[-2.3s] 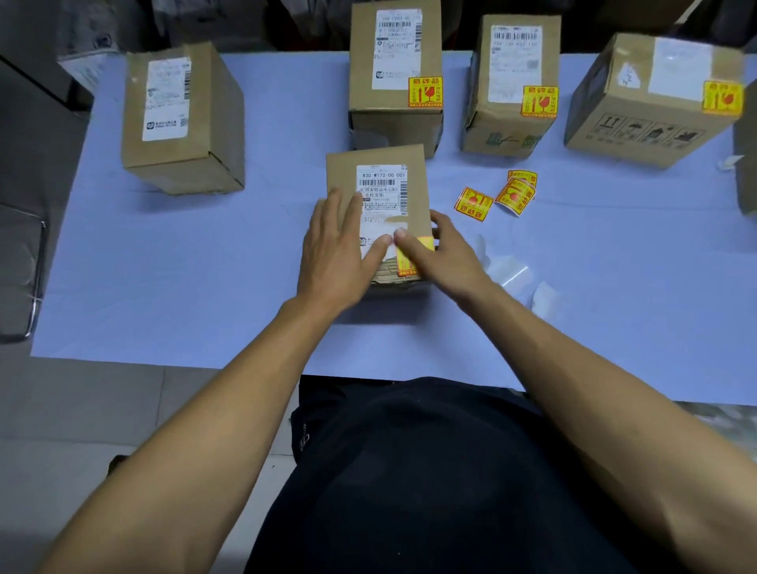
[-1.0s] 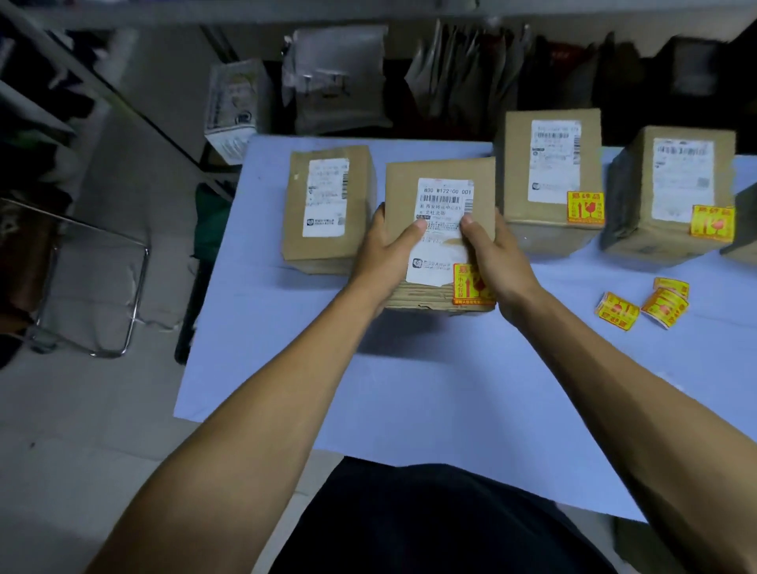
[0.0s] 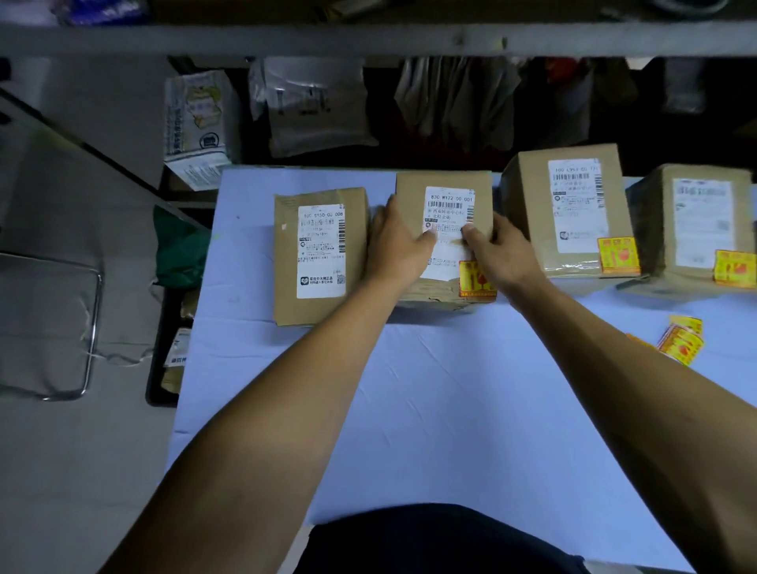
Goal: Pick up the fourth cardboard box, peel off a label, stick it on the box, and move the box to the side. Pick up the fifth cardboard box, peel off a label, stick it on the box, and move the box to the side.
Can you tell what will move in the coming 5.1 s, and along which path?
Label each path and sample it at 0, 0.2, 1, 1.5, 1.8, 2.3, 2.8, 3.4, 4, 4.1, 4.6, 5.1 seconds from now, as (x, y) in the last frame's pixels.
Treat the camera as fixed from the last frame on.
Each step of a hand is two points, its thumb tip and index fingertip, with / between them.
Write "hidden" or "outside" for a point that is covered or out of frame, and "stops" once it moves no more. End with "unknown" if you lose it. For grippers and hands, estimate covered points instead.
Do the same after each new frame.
cardboard box with white shipping label: (321, 256) (321, 256) (329, 267) (331, 276) (318, 266) (451, 320) (595, 409) (587, 379) stops
yellow and red fragile sticker: (680, 344) (680, 344) (680, 344) (680, 344) (680, 344) (680, 344) (680, 344) (680, 344) (679, 335) (680, 335) (664, 339) (654, 354)
left hand: (433, 226)/(403, 198) (413, 223)/(396, 168) (296, 291)/(277, 250) (292, 283)/(287, 259) (275, 275)/(275, 248) (415, 332)/(413, 295) (606, 429)/(571, 379) (597, 392)/(556, 351) (633, 389)/(622, 336) (634, 391)/(622, 337) (648, 389)/(633, 340) (673, 381)/(691, 391)
right hand: (465, 224)/(471, 222) (458, 233)/(482, 202) (312, 289)/(322, 249) (337, 278)/(349, 257) (331, 270)/(342, 245) (493, 340)/(489, 307) (650, 428)/(640, 394) (649, 380)/(630, 358) (635, 364)/(639, 345) (637, 361)/(636, 343) (690, 343)/(688, 331) (713, 377)/(727, 384)

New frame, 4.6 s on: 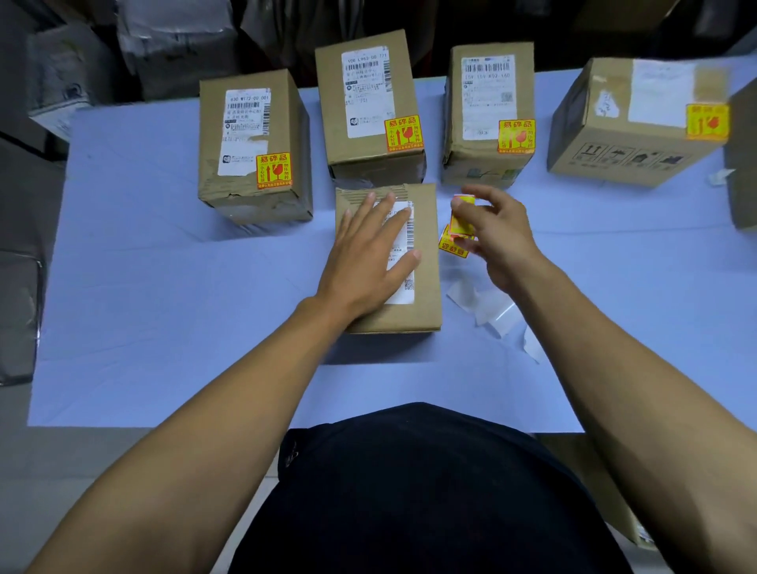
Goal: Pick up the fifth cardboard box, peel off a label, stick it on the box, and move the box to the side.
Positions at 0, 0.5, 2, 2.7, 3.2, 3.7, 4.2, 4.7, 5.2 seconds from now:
yellow and red fragile sticker: (464, 215) (418, 215) (388, 213) (385, 212) (384, 211) (384, 215) (404, 225) (410, 226) (400, 226)
left hand: (413, 247)/(405, 206) (406, 225)/(410, 226) (397, 217)/(395, 217) (397, 223)/(390, 218) (398, 224)/(392, 214) (394, 224)/(392, 219) (404, 220)/(383, 203) (412, 228)/(415, 231) (376, 223)/(375, 231)
right hand: (452, 201)/(458, 193) (431, 212)/(440, 215) (412, 227)/(404, 233) (409, 229)/(402, 238) (407, 229)/(401, 240) (405, 232)/(401, 243) (415, 223)/(410, 234) (416, 223)/(414, 237) (500, 286)/(489, 300)

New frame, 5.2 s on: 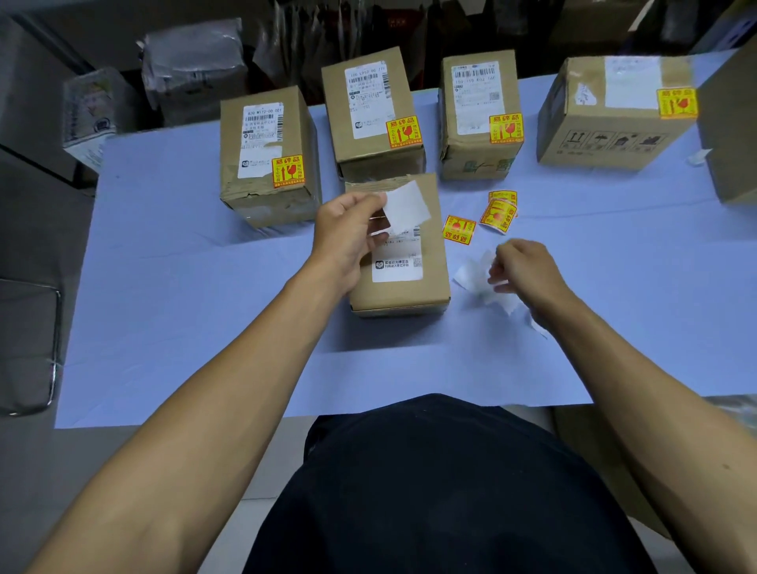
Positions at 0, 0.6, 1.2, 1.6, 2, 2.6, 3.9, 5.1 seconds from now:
cardboard box with white shipping label: (396, 244) (396, 244) (396, 244) (396, 244) (396, 244) (396, 244) (396, 244) (361, 236)
yellow and red fragile sticker: (406, 207) (393, 221) (415, 232) (421, 252) (420, 274) (429, 279) (430, 277) (393, 273)
white sticker backing paper: (487, 267) (497, 289) stops
left hand: (384, 201)/(383, 206) (377, 211)/(384, 216) (420, 253)/(418, 248) (408, 254)/(406, 260) (407, 277)/(404, 281) (413, 278)/(409, 291) (419, 284)/(394, 235) (344, 240)/(314, 221)
right hand: (501, 257)/(493, 271) (495, 259)/(487, 234) (429, 238)/(425, 245) (439, 252)/(438, 254) (435, 273)/(437, 278) (444, 276)/(446, 286) (420, 281)/(431, 243) (384, 234)/(392, 220)

